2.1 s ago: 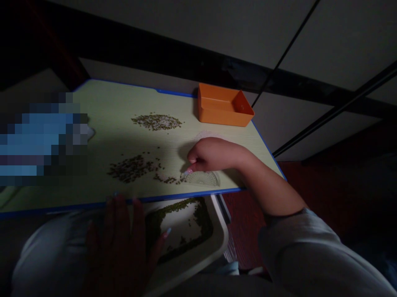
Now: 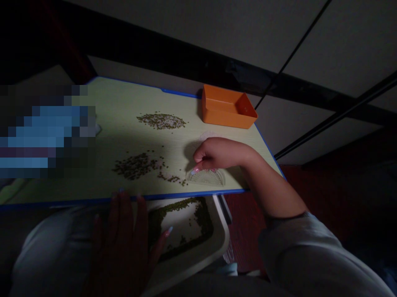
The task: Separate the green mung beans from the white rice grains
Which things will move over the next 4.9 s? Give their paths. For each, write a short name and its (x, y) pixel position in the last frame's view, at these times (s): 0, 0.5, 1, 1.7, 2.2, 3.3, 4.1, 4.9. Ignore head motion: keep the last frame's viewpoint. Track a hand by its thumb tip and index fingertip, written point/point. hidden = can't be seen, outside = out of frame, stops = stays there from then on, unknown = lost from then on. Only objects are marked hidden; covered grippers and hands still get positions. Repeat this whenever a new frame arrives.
right hand: (194, 173)/(209, 172) (191, 174)/(206, 172) (197, 169)/(210, 169) (193, 172)/(208, 171) (192, 169)/(207, 167) (191, 178)/(207, 173) (187, 175)/(204, 171) (187, 178)/(204, 173)

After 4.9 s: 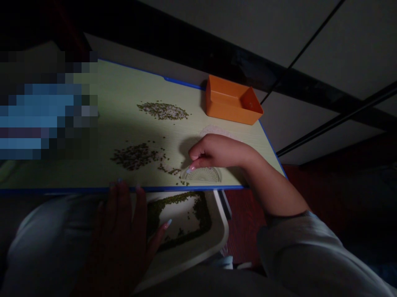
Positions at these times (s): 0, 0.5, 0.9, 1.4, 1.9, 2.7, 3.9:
clear plastic protractor: (202, 173) (199, 172) (202, 174) (201, 175) (201, 174) (197, 176) (184, 181)
right hand: (189, 172)/(206, 167) (187, 168)/(203, 164) (188, 173)/(206, 168) (188, 173)/(206, 168) (188, 171)/(206, 166) (184, 173)/(202, 167) (171, 178)/(190, 173)

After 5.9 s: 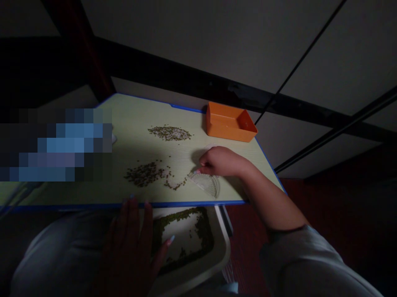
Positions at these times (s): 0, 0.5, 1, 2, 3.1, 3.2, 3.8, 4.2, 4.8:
clear plastic protractor: (205, 182) (207, 176) (203, 180) (214, 161) (198, 172) (199, 172) (202, 176) (202, 174) (199, 179)
right hand: (197, 172)/(206, 172) (199, 168)/(211, 169) (194, 172)/(209, 173) (209, 150)/(217, 151) (187, 167)/(195, 168) (187, 169)/(195, 169) (191, 173)/(200, 173) (191, 171)/(199, 170) (188, 175)/(199, 175)

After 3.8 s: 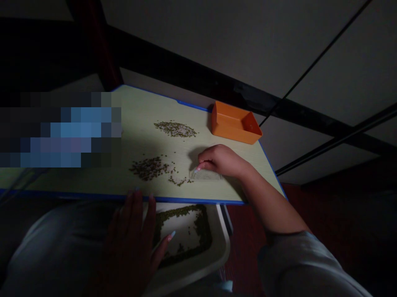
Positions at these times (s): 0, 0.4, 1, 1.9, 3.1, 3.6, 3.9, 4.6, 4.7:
clear plastic protractor: (206, 174) (206, 172) (203, 177) (199, 190) (195, 188) (203, 173) (202, 176) (203, 183) (202, 183)
right hand: (195, 170)/(204, 171) (195, 168)/(203, 168) (193, 172)/(203, 173) (186, 186)/(199, 184) (182, 182)/(196, 181) (194, 165)/(203, 168) (192, 168)/(201, 170) (192, 177)/(206, 178) (192, 178)/(205, 178)

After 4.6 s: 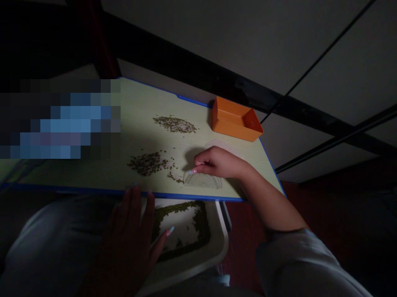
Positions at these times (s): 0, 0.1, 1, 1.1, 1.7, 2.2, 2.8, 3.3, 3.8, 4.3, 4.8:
clear plastic protractor: (203, 179) (202, 180) (205, 174) (205, 173) (206, 176) (201, 174) (200, 182) (200, 187) (201, 184) (197, 185) (198, 188)
right hand: (191, 174)/(205, 174) (191, 174)/(205, 175) (196, 165)/(205, 168) (197, 164)/(205, 167) (196, 167)/(206, 170) (193, 166)/(202, 168) (189, 176)/(203, 176) (188, 182)/(202, 180) (190, 178)/(204, 178) (186, 178)/(201, 178) (186, 182)/(204, 181)

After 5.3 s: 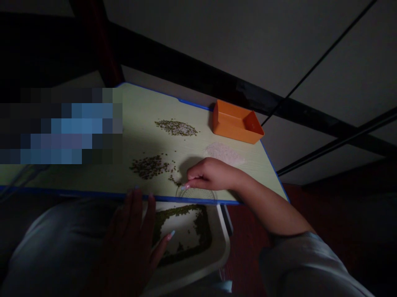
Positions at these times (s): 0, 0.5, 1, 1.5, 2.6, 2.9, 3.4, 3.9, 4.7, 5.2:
clear plastic protractor: (196, 195) (198, 188) (209, 178) (209, 174) (202, 179) (201, 180) (201, 184) (201, 186) (202, 180) (200, 184)
right hand: (184, 189)/(201, 186) (188, 180)/(199, 182) (198, 168)/(206, 172) (201, 163)/(207, 166) (193, 170)/(203, 173) (191, 172)/(200, 173) (190, 176)/(202, 177) (190, 178)/(202, 179) (192, 173)/(204, 174) (188, 177)/(201, 178)

